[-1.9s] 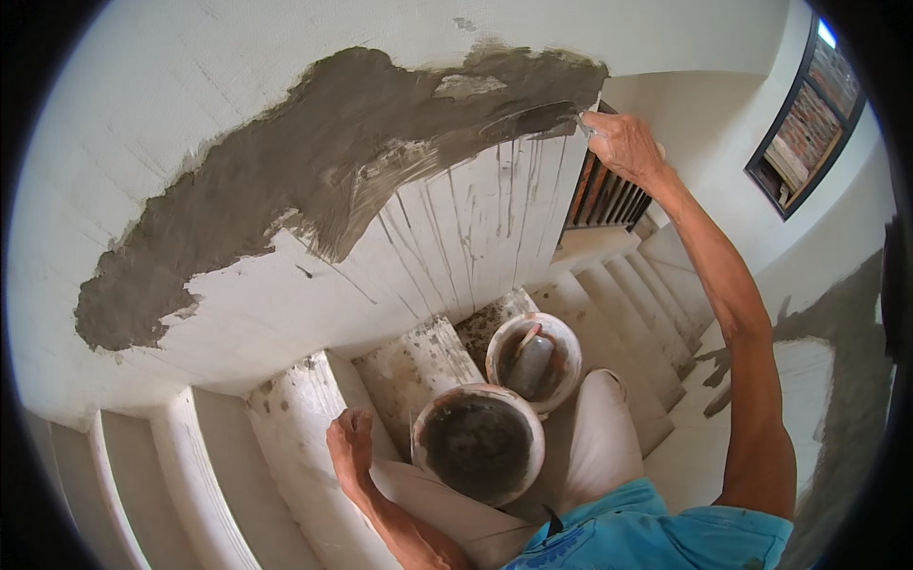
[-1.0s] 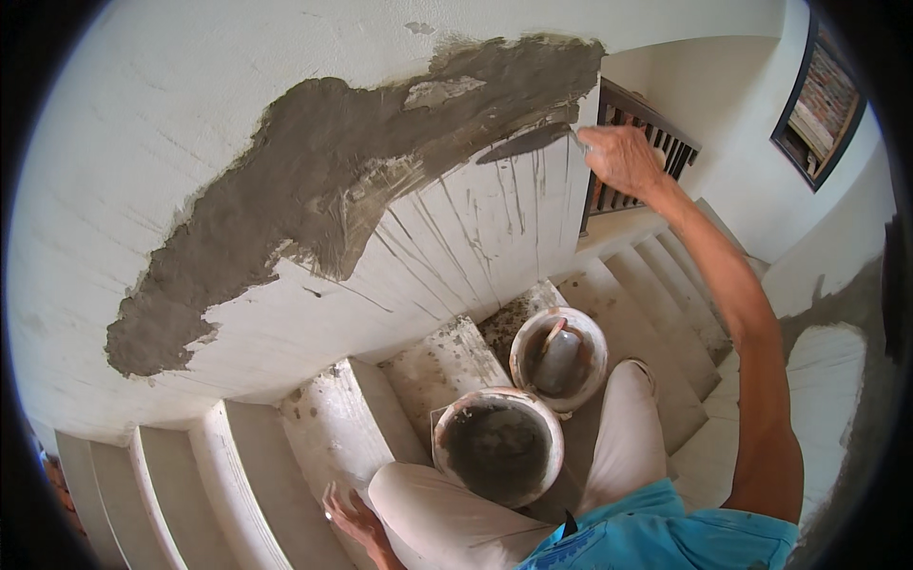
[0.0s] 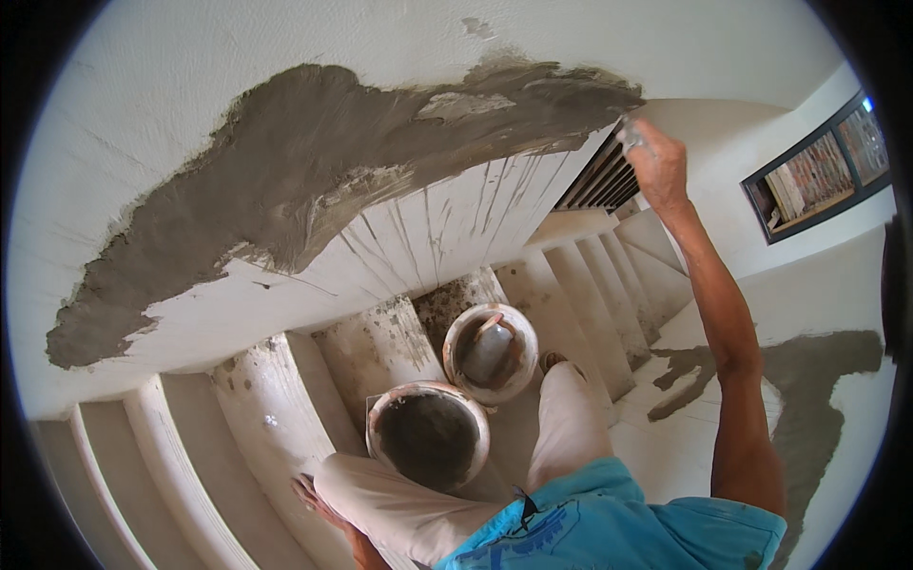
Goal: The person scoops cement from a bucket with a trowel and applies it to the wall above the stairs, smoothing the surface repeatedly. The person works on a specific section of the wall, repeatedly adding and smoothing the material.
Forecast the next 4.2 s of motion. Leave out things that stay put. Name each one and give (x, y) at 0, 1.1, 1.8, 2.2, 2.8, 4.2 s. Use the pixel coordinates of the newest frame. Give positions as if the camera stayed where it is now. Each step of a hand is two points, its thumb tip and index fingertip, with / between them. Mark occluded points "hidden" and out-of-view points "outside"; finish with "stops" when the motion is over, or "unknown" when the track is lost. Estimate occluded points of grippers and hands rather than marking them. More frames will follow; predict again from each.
steel trowel with wooden handle: (606, 103) (602, 108) (610, 128) (610, 123) (593, 166) (488, 343)
left hand: (330, 483)/(303, 475) (330, 478)/(300, 474) (355, 471)/(314, 475) (355, 475)/(315, 480) (356, 472)/(314, 476) (359, 469)/(316, 472)
right hand: (634, 146)/(628, 129) (650, 151)/(643, 138) (652, 166)/(653, 159) (648, 164)/(650, 159) (635, 195)/(629, 186) (537, 370)/(522, 358)

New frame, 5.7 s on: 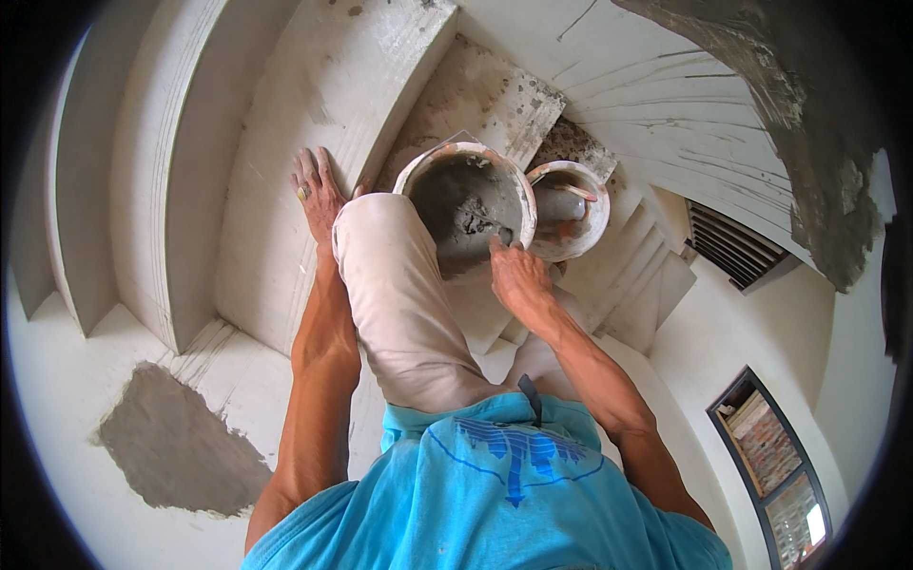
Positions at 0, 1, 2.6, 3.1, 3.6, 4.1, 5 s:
steel trowel with wooden handle: (501, 237) (483, 228) (491, 245) (491, 245) (466, 222) (470, 242) (482, 231)
left hand: (367, 178)/(322, 146) (347, 180)/(327, 154) (306, 166)/(278, 150) (304, 151)/(276, 138) (324, 96)/(316, 68) (557, 135)/(560, 115) (553, 87)/(548, 71)
right hand: (500, 264)/(503, 246) (476, 252)/(481, 237) (766, 167)/(831, 177) (628, 152)/(648, 135) (487, 249)/(491, 243) (467, 267)/(471, 260) (472, 269)/(486, 240)

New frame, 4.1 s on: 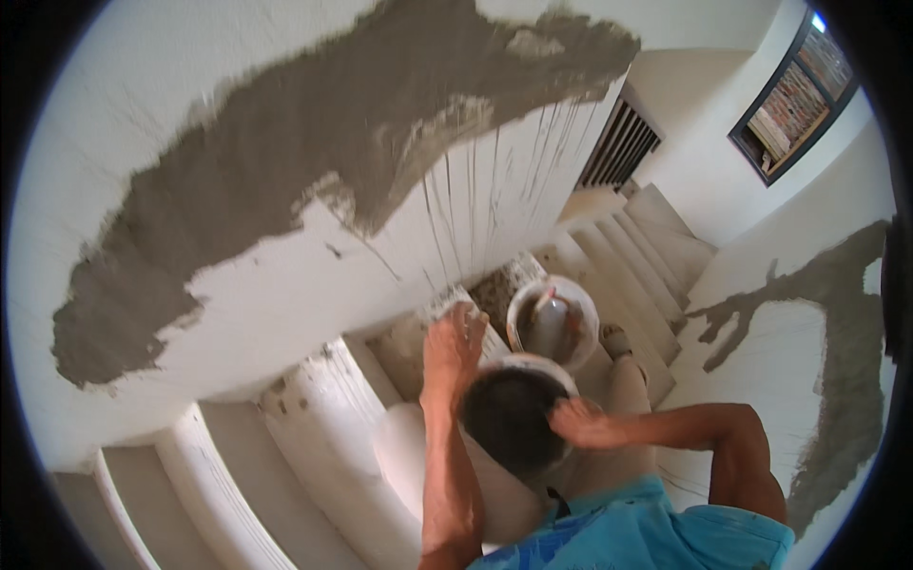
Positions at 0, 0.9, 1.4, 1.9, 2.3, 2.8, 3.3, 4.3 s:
steel trowel with wooden handle: (546, 413) (541, 400) (542, 415) (539, 404) (538, 402) (535, 404) (566, 405) (614, 207)
left hand: (478, 315)/(464, 304) (438, 301)/(424, 295) stops
right hand: (566, 425)/(561, 419) (569, 422)/(551, 400) (565, 437)/(552, 409) (570, 421)/(549, 395) (570, 416)/(554, 397) (580, 431)/(570, 411) (616, 423)/(605, 404) (607, 317)/(590, 265)

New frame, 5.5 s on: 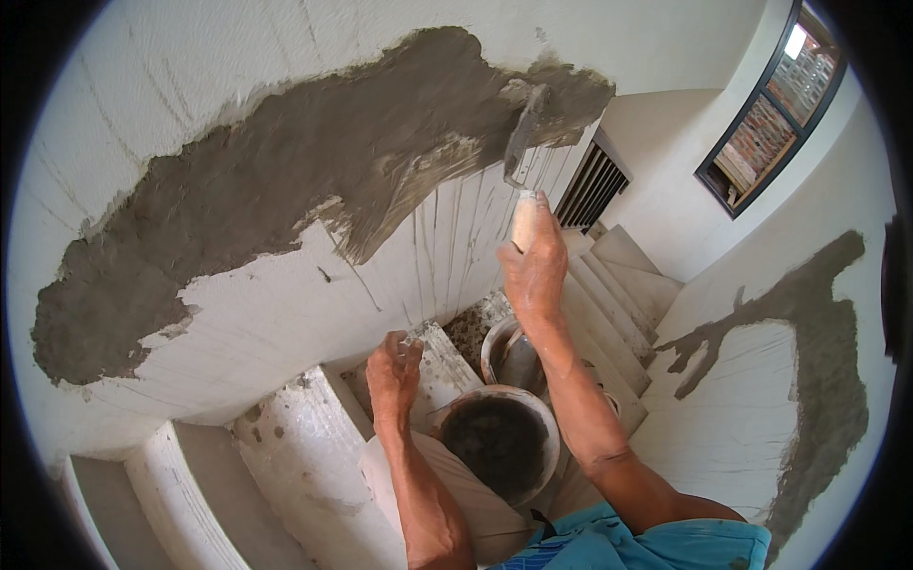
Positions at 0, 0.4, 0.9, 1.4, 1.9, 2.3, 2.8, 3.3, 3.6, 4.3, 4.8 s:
steel trowel with wooden handle: (518, 150) (478, 172) (484, 159) (503, 141) (506, 166) (473, 186) (527, 160) (518, 157) (495, 146) (483, 170) (498, 143)
right hand: (513, 243)/(543, 193) (493, 277)/(523, 215) (497, 261)/(522, 202) (494, 242)/(528, 188) (510, 266)/(538, 207) (502, 280)/(519, 219) (521, 246)/(546, 197) (519, 247)/(544, 192) (502, 243)/(527, 186) (512, 259)/(527, 203) (500, 235)/(528, 181)

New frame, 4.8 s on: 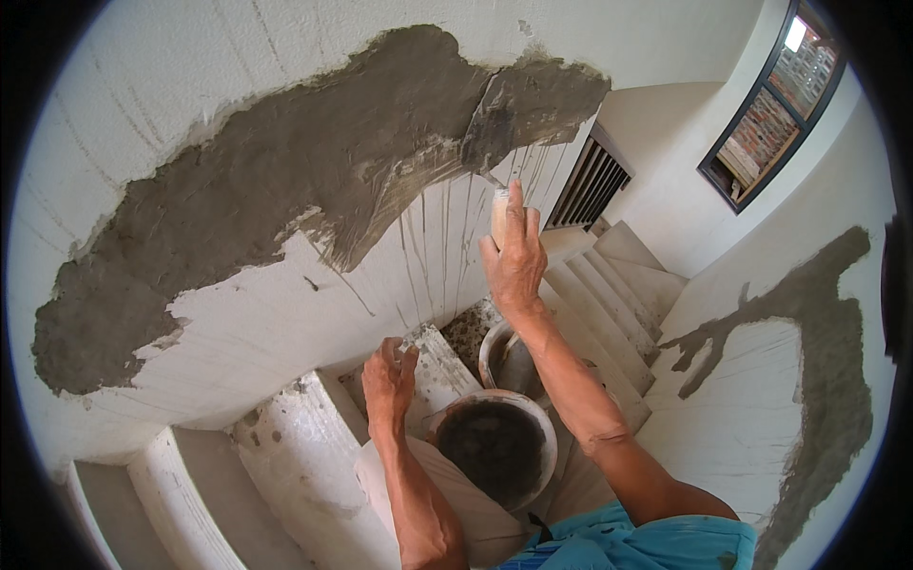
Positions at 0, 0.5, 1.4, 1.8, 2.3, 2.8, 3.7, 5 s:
steel trowel with wooden handle: (486, 142) (491, 172) (524, 150) (487, 174) (468, 179) (469, 175) (448, 190) (504, 165)
right hand: (491, 237)/(517, 181) (512, 264)/(528, 209) (529, 239)/(550, 183) (512, 261)/(522, 203) (504, 265)/(511, 205) (511, 258)/(517, 198) (517, 263)/(507, 202) (521, 254)/(532, 198)

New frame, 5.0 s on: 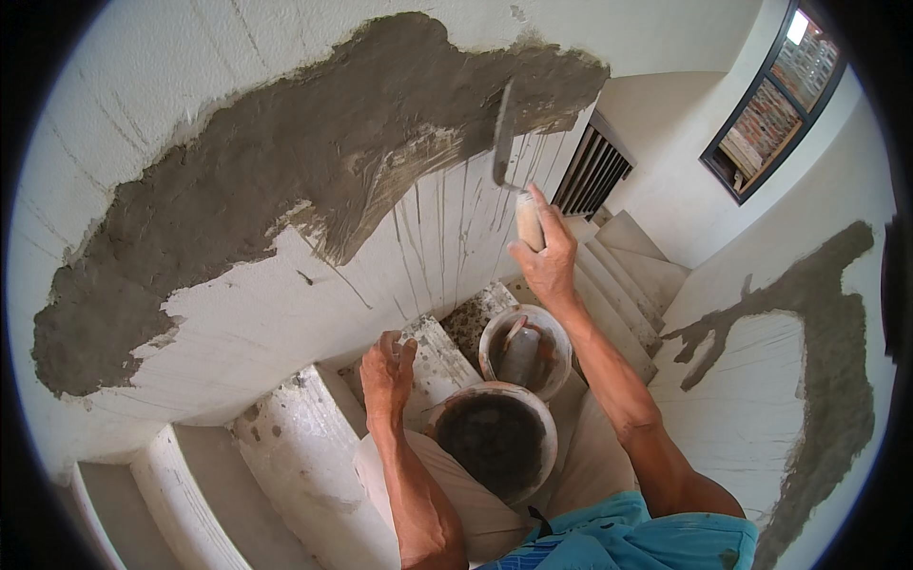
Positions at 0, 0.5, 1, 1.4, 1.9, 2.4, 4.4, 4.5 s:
steel trowel with wooden handle: (502, 154) (509, 153) (526, 147) (507, 153) (498, 153) (533, 138) (542, 159) (542, 159)
right hand: (520, 244)/(531, 187) (525, 239)/(537, 183) (537, 234)/(554, 180) (524, 240)/(539, 188) (519, 242)/(530, 188) (532, 223)/(552, 171) (534, 240)/(557, 194) (534, 238)/(557, 194)

